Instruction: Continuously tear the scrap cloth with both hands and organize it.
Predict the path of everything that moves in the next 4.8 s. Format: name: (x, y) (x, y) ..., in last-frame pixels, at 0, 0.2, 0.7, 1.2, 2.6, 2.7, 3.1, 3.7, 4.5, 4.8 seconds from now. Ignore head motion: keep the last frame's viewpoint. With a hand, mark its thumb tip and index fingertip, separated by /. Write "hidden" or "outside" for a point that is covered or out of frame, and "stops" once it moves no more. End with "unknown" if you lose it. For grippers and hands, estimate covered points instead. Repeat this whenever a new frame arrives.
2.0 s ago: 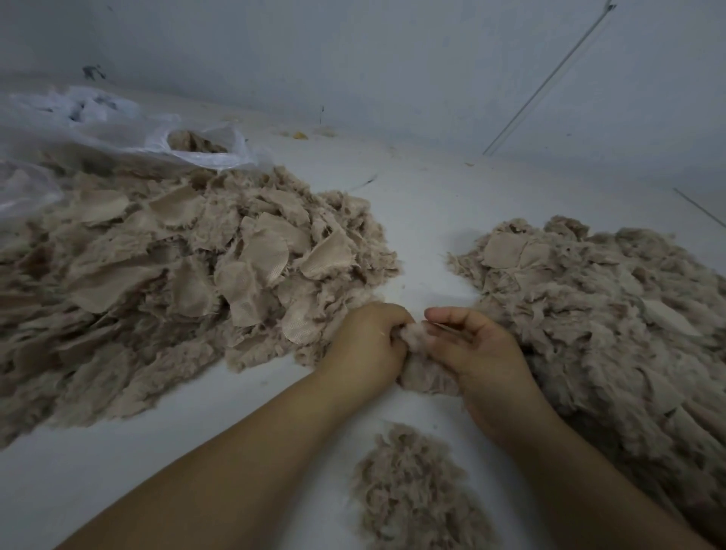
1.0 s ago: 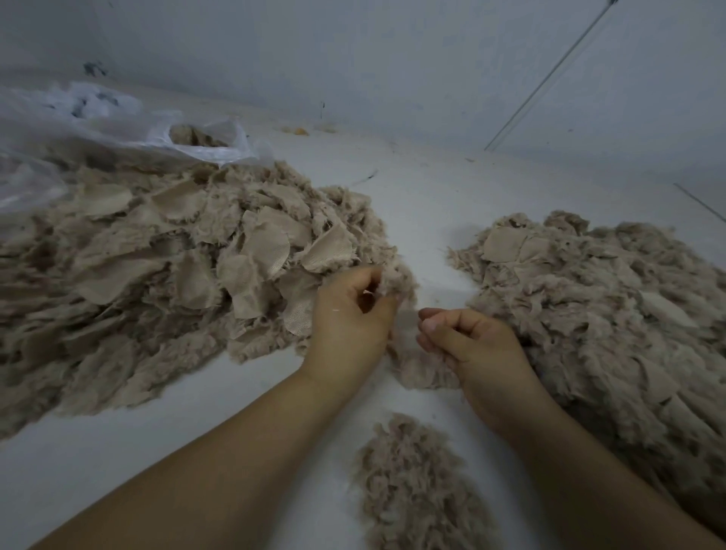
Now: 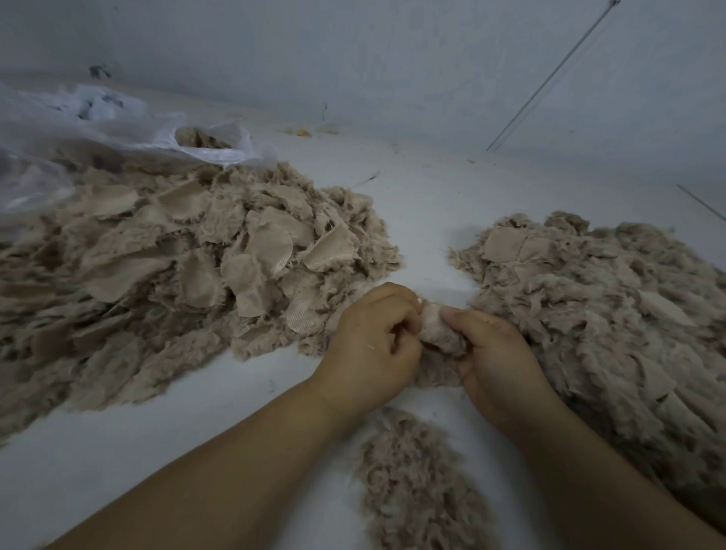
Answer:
beige furry cloth scrap: (438, 328) (438, 331) (427, 328) (421, 335) hidden hidden hidden hidden hidden hidden
beige furry cloth scrap: (437, 373) (437, 373) (437, 373) (437, 373) (433, 363) (437, 353) (427, 318) (415, 348) (448, 330) (439, 335)
left hand: (401, 328)/(410, 331) (415, 309)/(403, 330) (409, 343)/(410, 311) (408, 292)/(406, 304) (434, 369)/(418, 353) (423, 339)/(412, 343) (409, 296)/(405, 324) (413, 308)/(417, 299) (405, 384)/(412, 394) (445, 342)/(424, 364)
right hand: (441, 310)/(415, 316) (439, 314)/(415, 311) (442, 311)/(417, 313) (433, 318)/(414, 313) (469, 299)/(450, 319) (453, 304)/(439, 312) (415, 336)/(420, 300) (424, 320)/(414, 316) (457, 300)/(440, 313) (449, 301)/(440, 312)

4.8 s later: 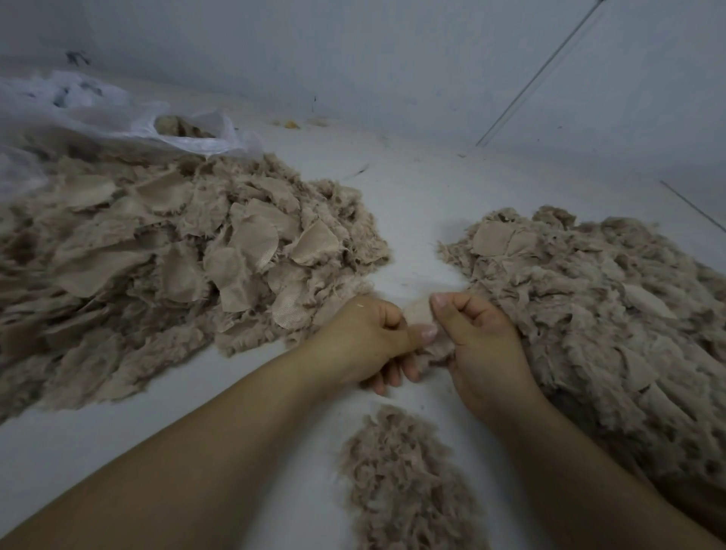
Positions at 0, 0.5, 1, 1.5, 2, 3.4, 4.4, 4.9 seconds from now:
heap of furry beige scraps: (598, 314) (598, 314) (598, 314) (622, 317) (618, 321) (605, 314) (604, 311) (573, 297)
left hand: (434, 336)/(412, 358) (424, 347)/(414, 359) (391, 295)/(394, 281) (459, 315)/(517, 262) (462, 334)/(480, 344) (417, 324)/(429, 310) (449, 335)/(453, 301) (384, 358)/(404, 344)
right hand: (438, 295)/(428, 306) (441, 295)/(431, 306) (472, 287)/(450, 308) (557, 301)/(509, 333) (538, 303)/(494, 331) (494, 287)/(426, 284) (556, 303)/(484, 307) (466, 284)/(430, 263)

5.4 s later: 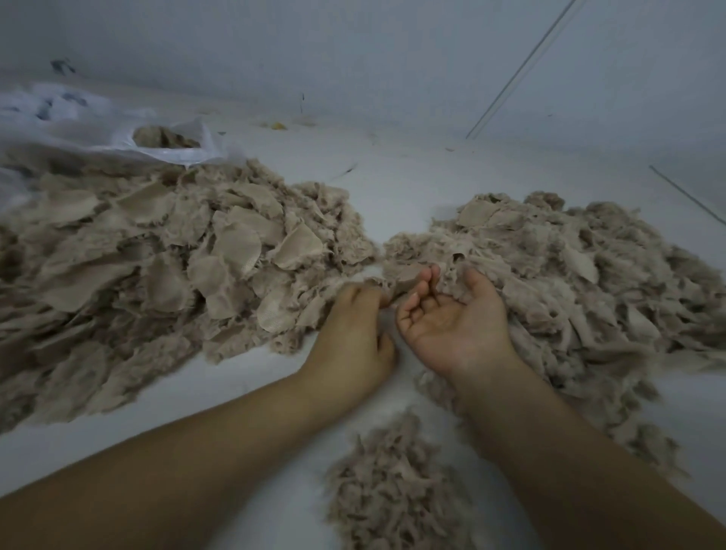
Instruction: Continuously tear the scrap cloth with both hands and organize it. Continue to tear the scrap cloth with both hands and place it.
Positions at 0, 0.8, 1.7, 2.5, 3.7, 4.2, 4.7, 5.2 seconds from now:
beige furry cloth scrap: hidden (404, 331) (396, 306) (394, 315) hidden hidden hidden hidden
beige furry cloth scrap: hidden hidden hidden hidden hidden hidden (375, 286) (394, 298)
left hand: (377, 330)/(387, 304) (391, 305)/(395, 315) (385, 287)/(383, 294) (373, 290)/(372, 307) (376, 302)/(379, 292) (385, 298)/(385, 306) (362, 277)/(367, 280) (394, 308)/(394, 308)
right hand: (457, 265)/(427, 270) (449, 277)/(419, 292) (399, 299)/(381, 284) (404, 287)/(376, 292) (439, 279)/(413, 280) (440, 281)/(420, 282) (429, 286)/(414, 282) (407, 286)/(389, 282)

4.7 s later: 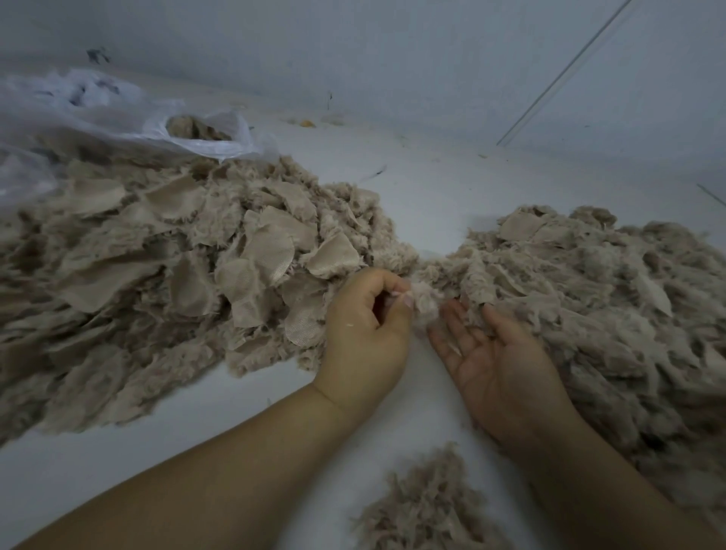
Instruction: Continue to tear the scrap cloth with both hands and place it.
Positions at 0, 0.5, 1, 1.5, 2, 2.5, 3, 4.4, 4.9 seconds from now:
beige furry cloth scrap: (420, 304) (439, 318) (436, 340) (434, 341) (450, 339) (437, 337) (384, 254) (332, 248) (332, 248)
small beige fluff tuft: hidden hidden hidden hidden (387, 286) (437, 427) stops
left hand: (406, 293)/(413, 298) (440, 331)/(441, 331) (411, 306)/(418, 319) (403, 294)/(415, 312) (386, 283)/(395, 301) (438, 320)/(419, 332) (383, 271)/(396, 281) (384, 343)/(407, 339) (414, 327)/(401, 330)
right hand: (474, 305)/(454, 299) (455, 307)/(429, 298) (442, 321)/(436, 308) (435, 327)/(435, 321) (444, 325)/(455, 319) (428, 348)/(430, 300) (444, 363)/(434, 304) (498, 306)/(457, 305) (497, 305)/(461, 301)

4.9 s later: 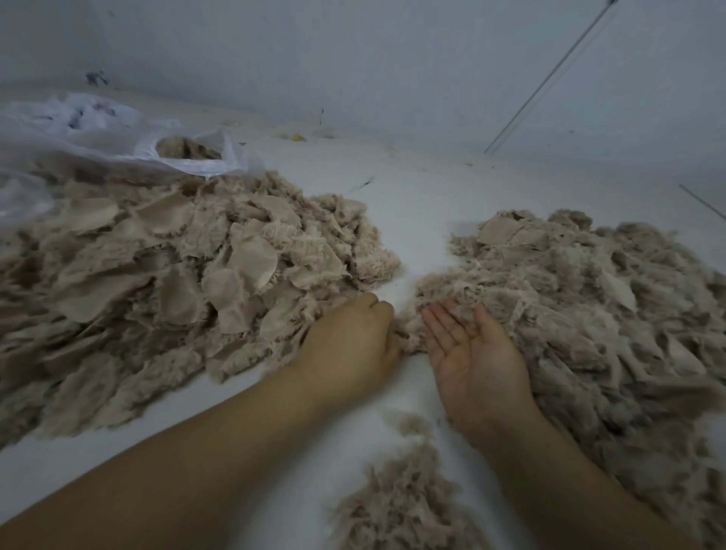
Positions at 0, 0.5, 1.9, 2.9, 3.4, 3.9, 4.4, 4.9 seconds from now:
beige furry cloth scrap: hidden (422, 337) (406, 306) (418, 324) (426, 329) (423, 317) (180, 237) (180, 237)
left hand: (392, 328)/(381, 331) (409, 333)/(407, 347) (398, 321)/(407, 321) (378, 313)/(382, 323) (425, 350)/(410, 368) (418, 325)/(399, 332) (399, 333)/(397, 311) (397, 313)/(403, 323)
right hand: (472, 305)/(440, 303) (467, 308)/(441, 305) (432, 308)/(411, 307) (441, 308)/(413, 301) (448, 301)/(409, 299) (422, 313)/(399, 325) (451, 299)/(416, 297) (419, 322)/(404, 304)

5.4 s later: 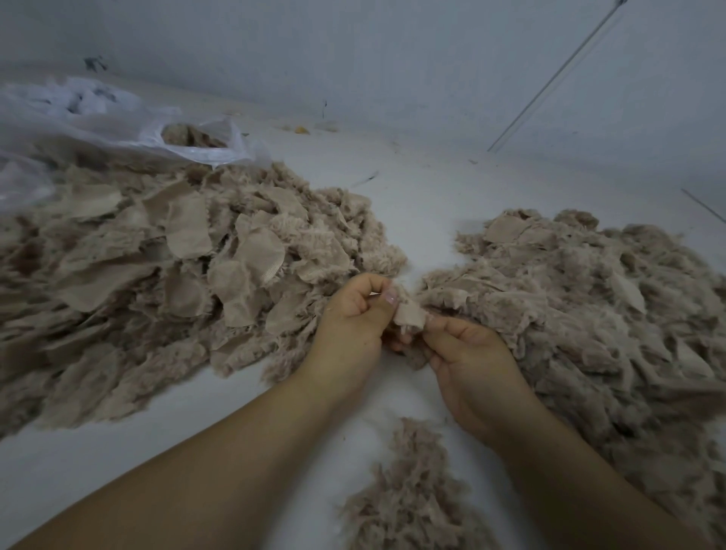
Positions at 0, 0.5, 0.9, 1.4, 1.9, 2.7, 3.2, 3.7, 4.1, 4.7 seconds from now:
beige furry cloth scrap: (407, 312) (402, 303) (412, 310) (402, 308) (417, 318) (243, 220) stops
beige furry cloth scrap: (415, 355) (415, 355) (415, 355) (415, 355) (415, 355) (412, 338) (408, 333) (406, 326) (411, 328) (415, 335)
left hand: (393, 291)/(401, 303) (416, 311)/(415, 320) (422, 307)/(406, 328) (402, 306)/(408, 314) (414, 322)/(412, 331) (401, 318)/(407, 321) (387, 295)/(396, 306) (392, 299)/(392, 295) (404, 299)/(398, 299) (405, 299)/(408, 324)
right hand: (417, 320)/(397, 325) (422, 320)/(402, 335) (410, 331)/(404, 345) (425, 308)/(405, 334) (431, 305)/(397, 332) (434, 317)/(418, 300) (430, 327)/(424, 297) (419, 320)/(412, 318) (412, 324)/(409, 314) (417, 313)/(400, 323)

